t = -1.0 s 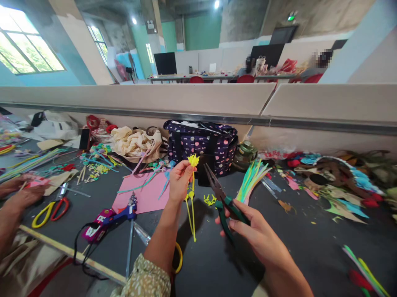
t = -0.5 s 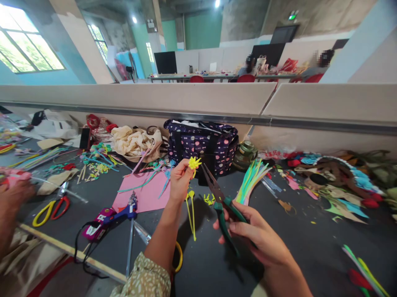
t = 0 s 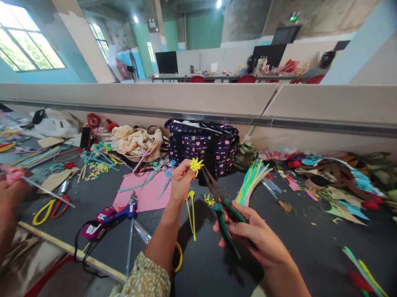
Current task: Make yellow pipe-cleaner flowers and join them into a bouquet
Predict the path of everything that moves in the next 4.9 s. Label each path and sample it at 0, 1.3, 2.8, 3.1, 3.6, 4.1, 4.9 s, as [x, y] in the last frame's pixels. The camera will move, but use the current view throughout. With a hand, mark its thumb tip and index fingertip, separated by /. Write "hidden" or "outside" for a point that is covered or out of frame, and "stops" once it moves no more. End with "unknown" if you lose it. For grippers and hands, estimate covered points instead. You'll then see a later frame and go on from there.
right hand: [228, 229]/[226, 221] [225, 222]/[225, 220] [232, 233]/[225, 220] [231, 233]/[225, 220] [231, 233]/[221, 217] [230, 232]/[224, 221] [223, 221]/[226, 221]

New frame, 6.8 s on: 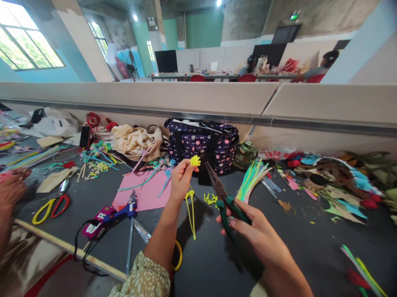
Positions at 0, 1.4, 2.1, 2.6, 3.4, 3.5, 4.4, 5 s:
right hand: [227, 219]/[226, 215] [227, 228]/[226, 221] [222, 220]/[223, 217] [223, 221]/[224, 218] [224, 220]/[222, 214] [226, 222]/[225, 216] [226, 229]/[225, 221] [222, 218]/[220, 211]

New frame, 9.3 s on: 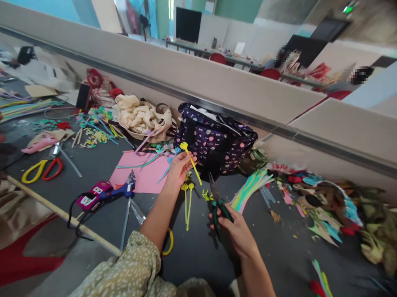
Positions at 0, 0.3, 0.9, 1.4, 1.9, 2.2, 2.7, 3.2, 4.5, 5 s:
green-handled pliers: [218, 200] [209, 215] [212, 230] [212, 229] [224, 244] stops
yellow pipe-cleaner flower: [187, 152] [183, 149] [183, 163] [180, 181] [180, 187] [181, 188] [185, 186] [192, 183] [201, 179] [200, 183]
yellow pipe-cleaner flower: [185, 191] [185, 191] [185, 191] [185, 191] [185, 191] [185, 191] [190, 189] [197, 187] [206, 188] [205, 190]
yellow pipe-cleaner flower: [191, 189] [191, 189] [191, 189] [191, 189] [191, 189] [191, 189] [196, 191] [206, 188] [217, 190] [214, 191]
left hand: [191, 156]/[189, 154] [187, 153]/[185, 152] [186, 168]/[184, 166] [182, 188]/[181, 187] [182, 194]/[180, 192] [183, 195]/[181, 193] [187, 194]/[185, 192] [194, 193]/[192, 191] [205, 203]/[205, 204] [202, 207]/[202, 203]
right hand: [217, 218]/[218, 214] [209, 230]/[211, 229] [211, 245]/[209, 235] [221, 243]/[218, 244] [192, 212]/[196, 207] [188, 204]/[192, 199] [192, 205]/[191, 201] [198, 204]/[197, 206] [205, 206]/[203, 209] [203, 208]/[202, 210]

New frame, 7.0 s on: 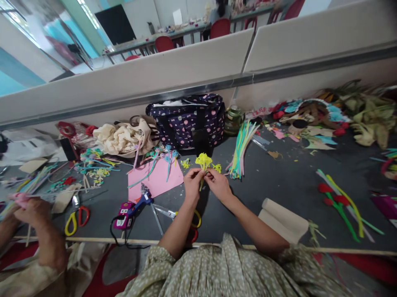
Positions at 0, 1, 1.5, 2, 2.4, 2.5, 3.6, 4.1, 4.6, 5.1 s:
yellow pipe-cleaner flower: [200, 163] [198, 159] [203, 164] [203, 164] [198, 168] [196, 166] [201, 166] [194, 163] [199, 166] [205, 173]
yellow pipe-cleaner flower: [203, 158] [200, 153] [209, 160] [211, 155] [214, 155] [214, 155] [203, 158] [198, 155] [208, 161] [211, 165]
yellow pipe-cleaner flower: [208, 162] [206, 159] [215, 163] [217, 159] [219, 161] [219, 162] [210, 168] [215, 163] [216, 161] [220, 166]
left hand: [204, 171]/[203, 171] [205, 171]/[202, 170] [204, 172]/[203, 171] [207, 172]/[204, 173] [206, 173]/[203, 172] [205, 172]/[202, 171] [206, 174]/[203, 173] [202, 170]/[199, 173] [206, 176]/[202, 172] [210, 184]/[211, 182]
right hand: [206, 177]/[203, 172] [207, 170]/[205, 169] [209, 169]/[211, 171] [210, 169]/[212, 167] [209, 170]/[209, 172] [208, 171]/[208, 172] [208, 179]/[212, 183] [208, 175]/[208, 173] [205, 172]/[207, 171] [207, 176]/[210, 175]

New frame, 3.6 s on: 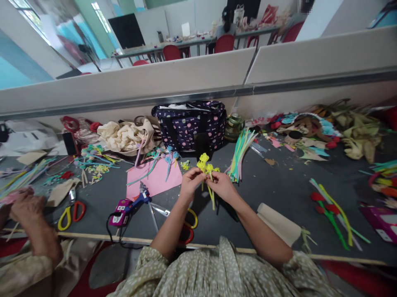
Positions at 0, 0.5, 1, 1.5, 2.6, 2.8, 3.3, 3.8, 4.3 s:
yellow pipe-cleaner flower: [201, 167] [195, 164] [200, 167] [205, 174] [206, 171] [209, 173] [212, 176] stops
yellow pipe-cleaner flower: [204, 159] [199, 156] [208, 162] [211, 166] [214, 163] [218, 165] [221, 168] [223, 176] [224, 177]
yellow pipe-cleaner flower: [210, 169] [215, 165] [216, 163] [220, 167] [224, 168] [228, 168] [228, 173] [232, 184] [233, 184]
left hand: [205, 175]/[203, 173] [202, 171]/[199, 173] [206, 176]/[202, 173] [209, 184]/[209, 183] [211, 181]/[210, 180] [213, 182]/[212, 181] [214, 184]/[213, 183] stops
right hand: [207, 180]/[211, 184] [207, 176]/[207, 174] [205, 172]/[206, 172] [207, 176]/[209, 176] [213, 178]/[214, 173] [216, 177]/[219, 174] [217, 180]/[219, 179] [217, 184]/[219, 180] [215, 185]/[216, 182]

